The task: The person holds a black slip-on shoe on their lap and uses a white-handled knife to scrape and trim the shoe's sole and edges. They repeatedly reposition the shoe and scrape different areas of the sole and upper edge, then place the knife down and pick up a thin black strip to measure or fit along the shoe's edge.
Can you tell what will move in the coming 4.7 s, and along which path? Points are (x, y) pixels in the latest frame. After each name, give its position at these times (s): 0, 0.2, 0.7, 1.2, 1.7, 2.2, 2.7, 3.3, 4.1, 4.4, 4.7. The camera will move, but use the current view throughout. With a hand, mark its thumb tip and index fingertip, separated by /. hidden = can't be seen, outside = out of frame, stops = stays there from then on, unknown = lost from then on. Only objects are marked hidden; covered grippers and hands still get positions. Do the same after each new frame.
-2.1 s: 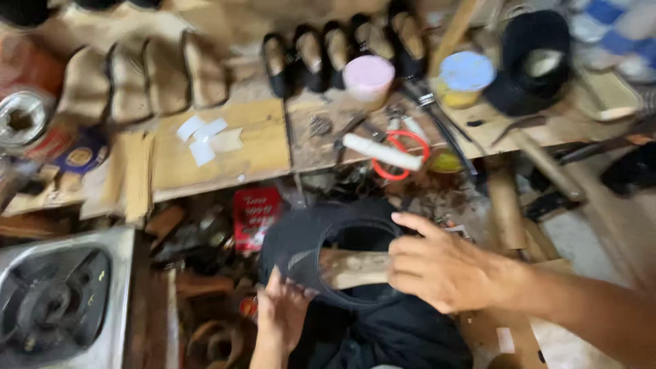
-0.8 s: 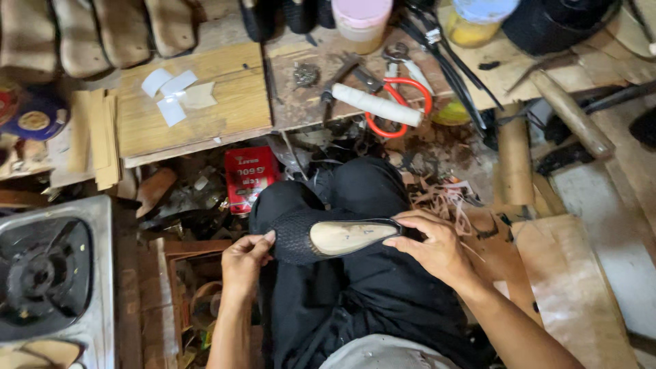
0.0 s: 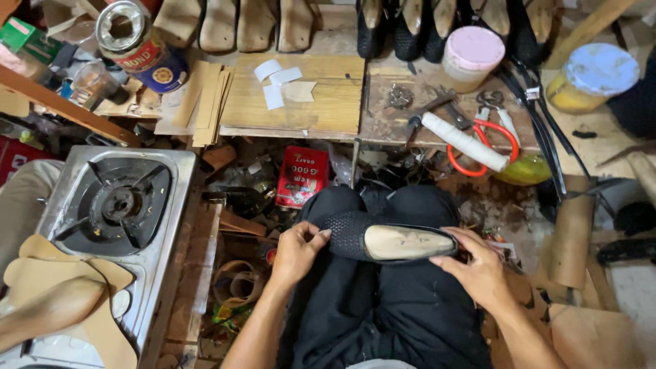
black mesh shoe upper: (387, 239) (385, 243) (385, 243) (385, 243) (385, 243) (385, 243) (394, 245) (425, 264) (398, 264) (378, 250) (379, 247)
small clear plastic strip: hidden hidden hidden (331, 173) (388, 318) (404, 299) (468, 282) (480, 265) (473, 257) hidden hidden
left hand: (332, 228)/(323, 234) (313, 196)/(304, 184) (291, 102)/(283, 98) (312, 177)/(320, 182) (381, 329)/(385, 302) (358, 277)/(356, 270) (349, 242)/(342, 247) (394, 273)/(385, 274) (357, 266)/(351, 269) (328, 242)/(324, 246) (325, 229)/(321, 235)
right hand: (435, 257)/(446, 224) (448, 264)/(472, 224) (451, 291)/(463, 272) (449, 296)/(456, 274) (398, 319)/(400, 314) (426, 305)/(424, 301) (499, 296)/(496, 288) (496, 270)/(498, 267) (482, 257)/(490, 255) (458, 248)/(465, 244) (464, 255)/(460, 238)

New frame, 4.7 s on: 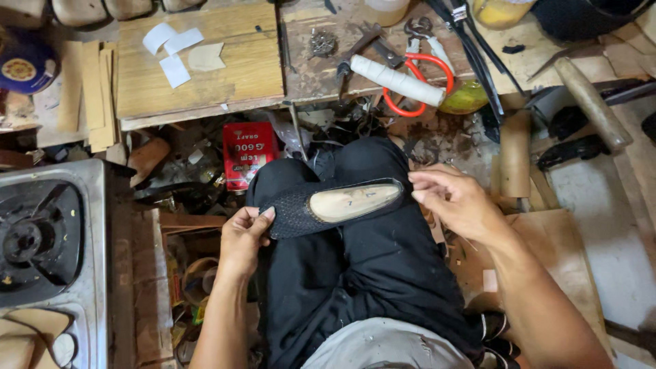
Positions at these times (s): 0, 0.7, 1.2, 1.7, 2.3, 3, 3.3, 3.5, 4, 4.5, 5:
black mesh shoe upper: (333, 207) (334, 208) (331, 204) (333, 216) (332, 242) (336, 247) (334, 248) (338, 244) (345, 239) (362, 220) (372, 219)
wooden shoe last: (343, 203) (350, 198) (337, 201) (346, 214) (358, 247) (362, 259) (359, 259) (362, 255) (371, 251) (390, 214) (402, 211)
left hand: (274, 203)/(271, 210) (278, 202)/(274, 206) (277, 194)/(268, 207) (273, 219)/(268, 227) (255, 257)/(251, 261) (255, 251)/(258, 255) (253, 255)/(259, 255) (256, 255)/(262, 256) (267, 250)/(271, 250) (306, 224)/(303, 233) (336, 234)/(335, 245)
right hand: (416, 194)/(410, 178) (399, 203)/(399, 184) (397, 199)/(397, 179) (398, 203)/(393, 181) (410, 248)/(405, 228) (404, 271)/(409, 241) (402, 265)/(408, 237) (410, 257)/(421, 229) (418, 251)/(426, 224) (427, 197)/(428, 184) (361, 254)/(367, 232)

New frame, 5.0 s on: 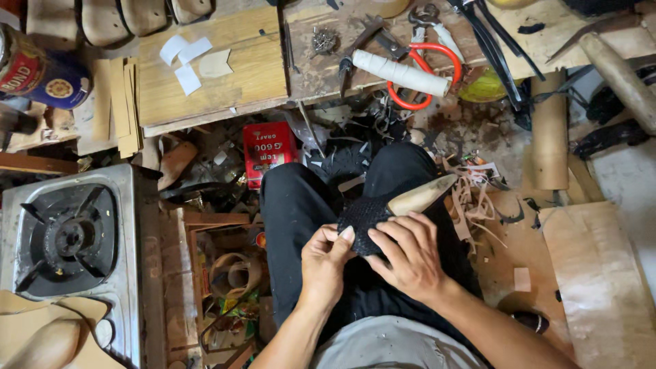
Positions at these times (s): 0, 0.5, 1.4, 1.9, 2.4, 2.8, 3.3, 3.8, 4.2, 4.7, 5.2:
black mesh shoe upper: (381, 215) (419, 194) (363, 242) (328, 216) (344, 240) (337, 244) (345, 240) (350, 239) (353, 240) (356, 242) (371, 256)
wooden shoe last: (400, 207) (424, 190) (364, 244) (330, 216) (346, 242) (339, 246) (347, 242) (352, 241) (355, 242) (357, 243) (374, 261)
white-handled pincers: (430, 32) (430, 32) (430, 32) (430, 32) (430, 32) (430, 32) (429, 28) outside outside (409, 209) (418, 235)
left hand: (347, 231)/(346, 242) (362, 222)/(351, 200) (355, 198)/(364, 192) (304, 160)/(315, 157) (336, 197)/(339, 186) (323, 203)/(325, 192) (332, 198)/(335, 187) (342, 204)/(344, 190) (346, 210)/(346, 191) (352, 214)/(348, 192) (374, 238)/(370, 207)
right hand: (371, 250)/(374, 228) (416, 202)/(427, 175) (344, 212)/(351, 185) (385, 179)/(385, 164) (360, 156)/(360, 143) (418, 45)/(429, 33) (409, 35)/(425, 27) outside outside (407, 229)/(400, 228) (416, 248)/(404, 246)

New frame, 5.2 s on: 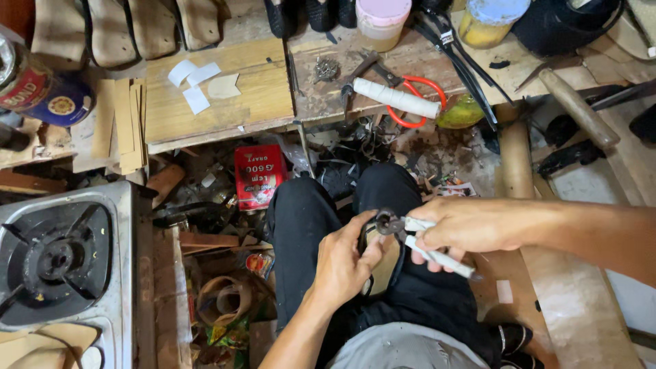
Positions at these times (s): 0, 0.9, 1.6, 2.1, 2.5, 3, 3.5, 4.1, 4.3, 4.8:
black mesh shoe upper: (377, 258) (374, 261) (364, 257) (356, 254) (345, 232) (358, 225) (354, 230) (346, 228) (339, 224) (339, 236)
wooden shoe last: (380, 262) (376, 262) (367, 259) (358, 254) (346, 229) (359, 216) (345, 220) (346, 225) (339, 221) (336, 232)
white-handled pincers: (418, 237) (402, 243) (380, 235) (392, 271) (433, 316) stops
left hand: (380, 241)/(374, 213) (373, 218)/(377, 212) (355, 240)/(353, 204) (346, 248)/(341, 211) (313, 217)/(288, 179) (308, 222)/(318, 216) (306, 222)/(320, 212) (304, 230)/(315, 220) (298, 227)/(311, 217) (294, 236)/(306, 223)
right hand: (419, 247)/(406, 248) (407, 257)/(414, 254) (380, 246)/(392, 249) (393, 288)/(396, 285) (434, 254)/(415, 248) (392, 256)/(399, 216) (385, 268)/(387, 220) (386, 253)/(400, 235) (375, 252)/(392, 229) (376, 280)/(398, 252)

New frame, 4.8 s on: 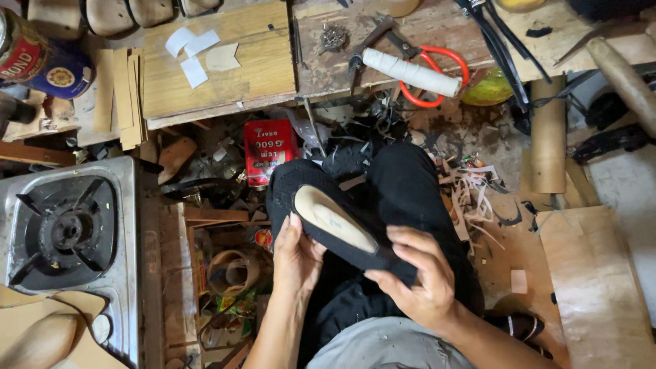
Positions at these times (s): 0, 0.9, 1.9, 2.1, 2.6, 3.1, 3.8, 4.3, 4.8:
black mesh shoe upper: (338, 223) (375, 278) (376, 287) (382, 295) (386, 280) (349, 192) (347, 205) stops
wooden shoe last: (335, 219) (378, 298) (381, 307) (384, 315) (398, 294) (349, 192) (347, 208) stops
white-handled pincers: (432, 314) (432, 314) (432, 314) (432, 314) (432, 314) (418, 285) (421, 200) (408, 197) (434, 195)
left hand: (293, 220)/(307, 206) (346, 279)/(355, 259) (340, 271)/(334, 278) (339, 275)/(363, 261) (332, 260)/(378, 229) (388, 211)/(380, 185) (387, 216)/(378, 202) stops
right hand: (372, 274)/(397, 247) (416, 261)/(417, 249) (408, 256)/(409, 254) (410, 265)/(399, 257) (410, 247)/(405, 238) (429, 296)/(425, 269) (414, 206)/(415, 208) (415, 209)/(423, 209) (421, 197)/(415, 212)

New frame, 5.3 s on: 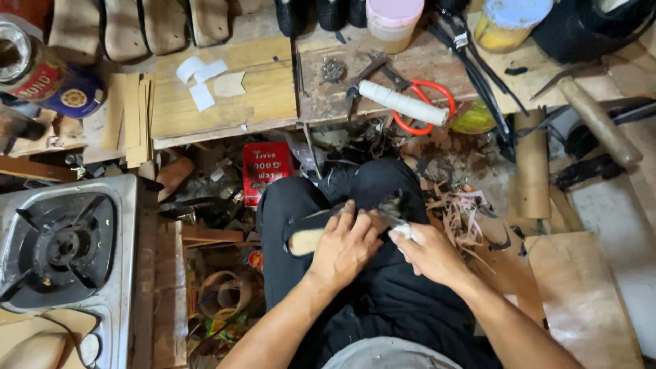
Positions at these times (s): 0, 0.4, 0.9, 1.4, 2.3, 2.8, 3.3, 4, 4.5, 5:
black mesh shoe upper: (343, 225) (334, 227) (352, 211) (358, 215) (346, 206) (358, 204) (356, 205) (354, 204) stops
wooden shoe last: (341, 229) (327, 218) (352, 209) (350, 208) (343, 203) (350, 198) (349, 200) (350, 200) (352, 206) (347, 203)
white-handled pincers: (401, 228) (430, 247) (363, 272) (357, 281) (332, 259) (350, 258) (361, 248) (353, 241) (372, 255) (356, 253)
left hand: (382, 245)/(375, 224) (403, 205)/(390, 193) (318, 246)/(309, 223) (331, 260)/(324, 248) (314, 242)/(308, 228) (330, 238)/(328, 215) (331, 244)/(329, 221) (335, 227)/(324, 224) (323, 231)/(317, 213) (322, 237)/(314, 208)
right hand: (396, 235)/(400, 247) (423, 240)/(412, 247) (362, 273)/(356, 274) (370, 281)/(360, 269) (340, 249)/(343, 237) (362, 267)/(359, 254) (370, 257)/(366, 246) (370, 255)/(368, 244) (363, 245)/(360, 242) (366, 258)/(382, 259)

